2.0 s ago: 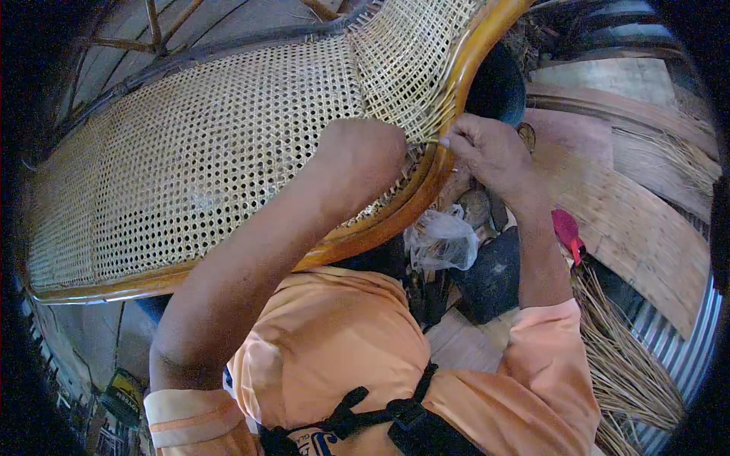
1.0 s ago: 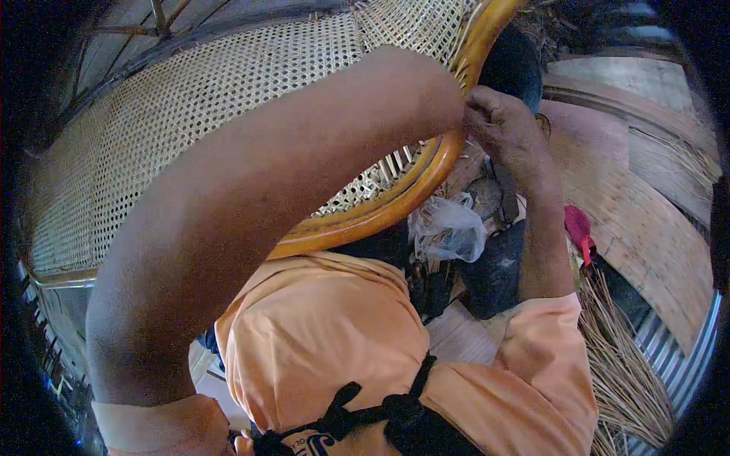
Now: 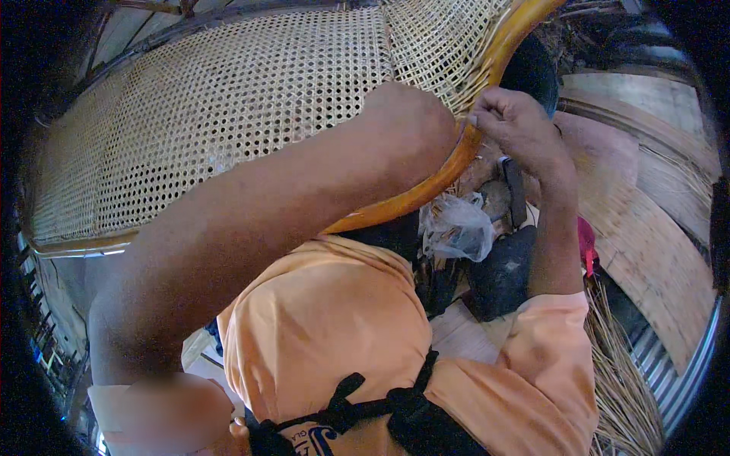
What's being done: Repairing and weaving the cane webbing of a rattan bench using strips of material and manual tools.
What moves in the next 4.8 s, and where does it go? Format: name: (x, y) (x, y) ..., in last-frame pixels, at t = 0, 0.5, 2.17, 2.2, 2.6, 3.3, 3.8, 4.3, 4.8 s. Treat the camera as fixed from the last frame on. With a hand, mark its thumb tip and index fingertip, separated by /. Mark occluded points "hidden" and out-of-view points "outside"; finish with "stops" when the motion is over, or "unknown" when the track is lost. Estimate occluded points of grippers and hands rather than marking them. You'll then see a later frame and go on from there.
small knife with dark handle: hidden (371, 176) (448, 114) (449, 114) (459, 115) (364, 83) hidden hidden hidden
thin cane weaving strand: (463, 119) (456, 124) (478, 121) (477, 120) (470, 124) (466, 127) stops
left hand: (424, 140)/(410, 139) (413, 151)/(407, 147) (434, 129)/(415, 128) (435, 130)/(415, 128) (438, 133)/(423, 130) (362, 119)/(339, 116) (403, 128)/(390, 126) (412, 129)/(399, 128) (428, 130)/(415, 125)
right hand: (475, 116)/(483, 119) (472, 122)/(483, 121) (526, 134)/(528, 126) (524, 133)/(526, 125) (496, 105)/(494, 94) (438, 125)/(432, 115) (475, 116)/(479, 115) stops

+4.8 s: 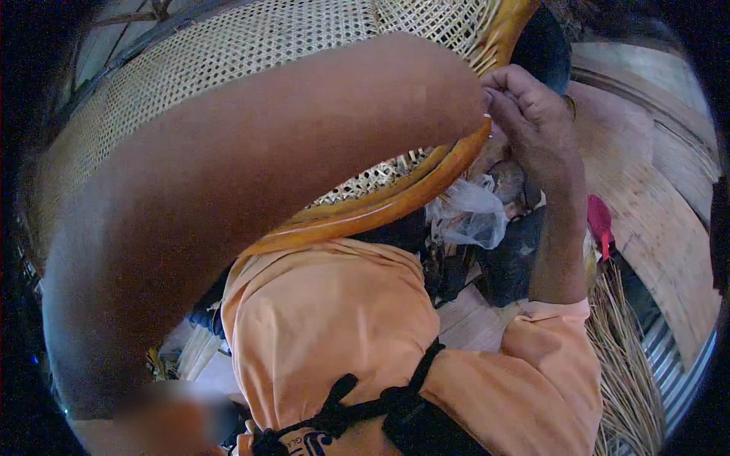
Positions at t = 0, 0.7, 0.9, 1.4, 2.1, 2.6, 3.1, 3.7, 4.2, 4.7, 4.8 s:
small knife with dark handle: hidden hidden hidden hidden hidden (311, 121) hidden hidden (290, 91) hidden hidden
left hand: (428, 117)/(412, 110) (414, 124)/(402, 129) (411, 126)/(403, 133) (413, 129)/(404, 132) (424, 121)/(413, 118) (408, 116)/(397, 110) (307, 144)/(272, 158) (396, 125)/(369, 125) (395, 119)/(389, 109) (402, 127)/(378, 126) (402, 129)/(378, 127)
right hand: (481, 93)/(484, 92) (475, 105)/(486, 101) (469, 99)/(482, 97) (472, 95)/(485, 95) (462, 98)/(458, 90) (463, 108)/(452, 90) (449, 103)/(443, 89) (462, 102)/(470, 98) (463, 104)/(469, 95) (459, 112)/(467, 105) (460, 111)/(467, 106)

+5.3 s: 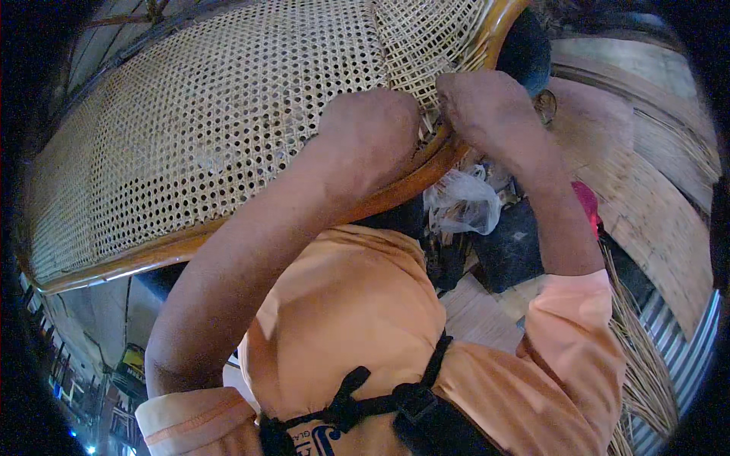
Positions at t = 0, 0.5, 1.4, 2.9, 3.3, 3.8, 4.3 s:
small knife with dark handle: hidden (318, 128) hidden hidden (288, 124) (311, 78) (299, 95)
left hand: (399, 129)/(390, 130) (407, 121)/(395, 123) (402, 121)/(396, 122) (338, 107)/(296, 121) (385, 115)/(373, 114) (398, 110)/(387, 107) (389, 121)/(381, 121)
right hand: (453, 99)/(458, 97) (445, 102)/(450, 97) (455, 97)/(458, 95) (405, 105)/(404, 98) (445, 97)/(447, 87) (448, 98)/(447, 87) (443, 109)/(452, 101)

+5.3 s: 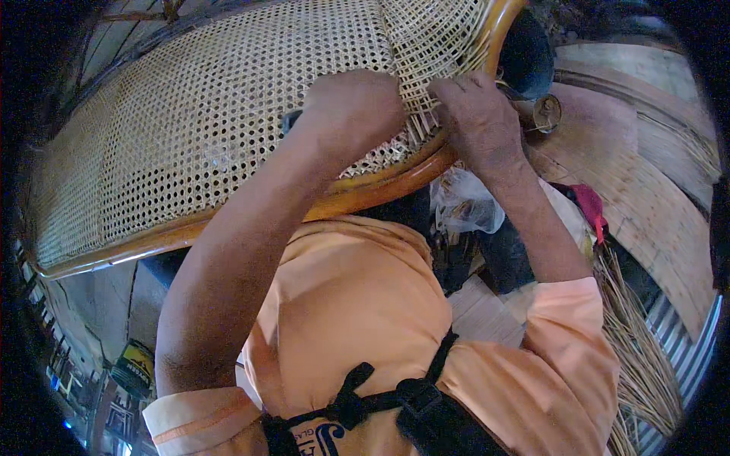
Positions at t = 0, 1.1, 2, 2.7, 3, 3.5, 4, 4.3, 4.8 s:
small knife with dark handle: (291, 120) hidden hidden hidden (298, 111) (205, 164) (317, 93) (316, 126) (331, 108)
short cane strip: hidden (386, 100) hidden hidden hidden (355, 120) (354, 100) (353, 78) (379, 73)
left hand: (382, 108)/(370, 110) (375, 102)/(352, 105) (389, 110)/(379, 109) (380, 123)/(371, 128) (387, 107)/(376, 109) (321, 122)/(285, 137) (320, 97)/(312, 118) (353, 75)/(364, 75) (356, 60)/(361, 54)
right hand: (444, 107)/(440, 92) (428, 101)/(431, 90) (437, 97)/(443, 92) (433, 105)/(437, 105) (429, 105)/(423, 96) (424, 107)/(421, 97) (490, 112)/(492, 107) (475, 143)/(477, 137) (448, 144)/(448, 127)

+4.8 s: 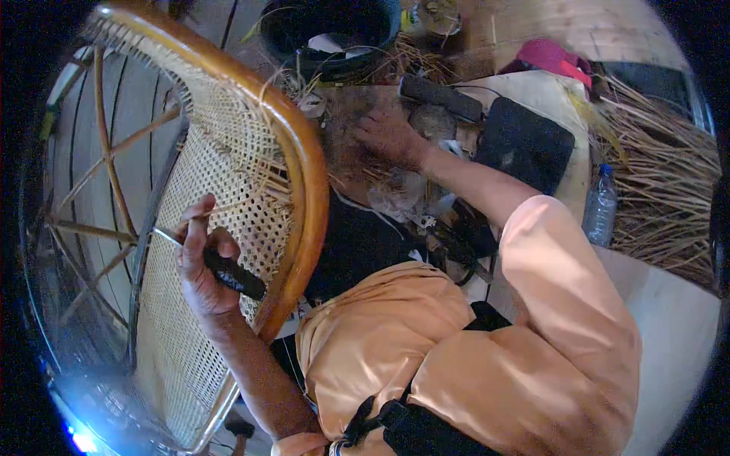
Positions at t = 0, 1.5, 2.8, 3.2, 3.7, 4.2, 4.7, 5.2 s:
small knife with dark handle: (217, 266) (217, 253) (229, 223) (231, 214) (230, 211) (232, 211) (227, 220) (217, 243)
short cane strip: (219, 209) (188, 229) (236, 158) (240, 154) (243, 147) (243, 150) (239, 154) (202, 186)
thin glue applicator stick: hidden hidden (261, 125) (266, 127) (277, 105) (278, 118) (289, 116) (339, 92)
left hand: (193, 229)/(199, 211) (193, 230)/(192, 221) (233, 172)/(242, 167) (237, 171)/(247, 163) (241, 174)/(248, 163) (240, 178)/(247, 160) (236, 183)/(243, 163) (210, 195)/(212, 196)
right hand: (370, 143)/(356, 130) (315, 104)/(317, 100) (294, 101)/(292, 95) (293, 107)/(293, 102) (303, 88)/(301, 86) (296, 90)/(305, 101) (319, 90)/(324, 97) (357, 91)/(356, 89)

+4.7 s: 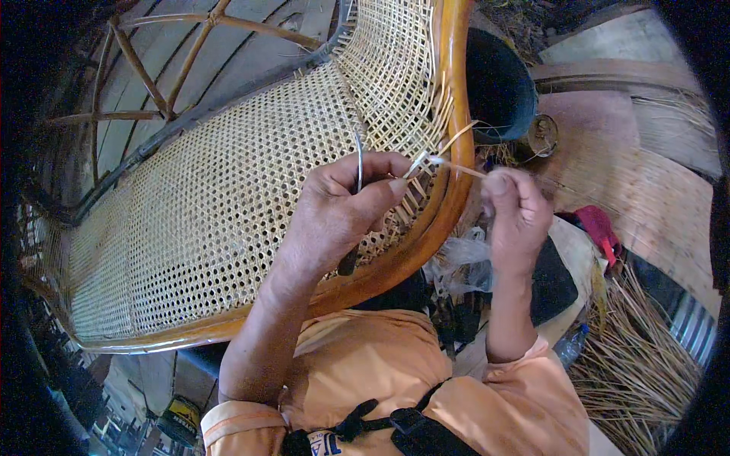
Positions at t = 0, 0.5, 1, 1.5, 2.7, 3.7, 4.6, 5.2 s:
small knife with dark handle: (357, 203) (339, 218) (345, 210) (351, 214) (361, 201) (366, 200) (337, 208) (315, 248)
short cane strip: (415, 165) (356, 154) (350, 157) (355, 160) (414, 169) (422, 168) (376, 165) hidden
thin glue applicator stick: (459, 168) (464, 156) (453, 155) (444, 154) (448, 167) (463, 171) (528, 162) hidden
left hand: (399, 186)/(406, 172) (360, 170)/(355, 170) (355, 167)/(349, 163) (364, 176)/(358, 172) (403, 185)/(404, 178) (408, 188)/(415, 174) (374, 180)/(377, 174) (346, 210)/(346, 205)
right hand: (498, 177)/(492, 180) (476, 167)/(475, 163) (425, 149)/(424, 144) (458, 162)/(455, 162) (478, 179)/(480, 168) (483, 186)/(491, 177) (522, 187)/(522, 180) (480, 186)/(483, 172)

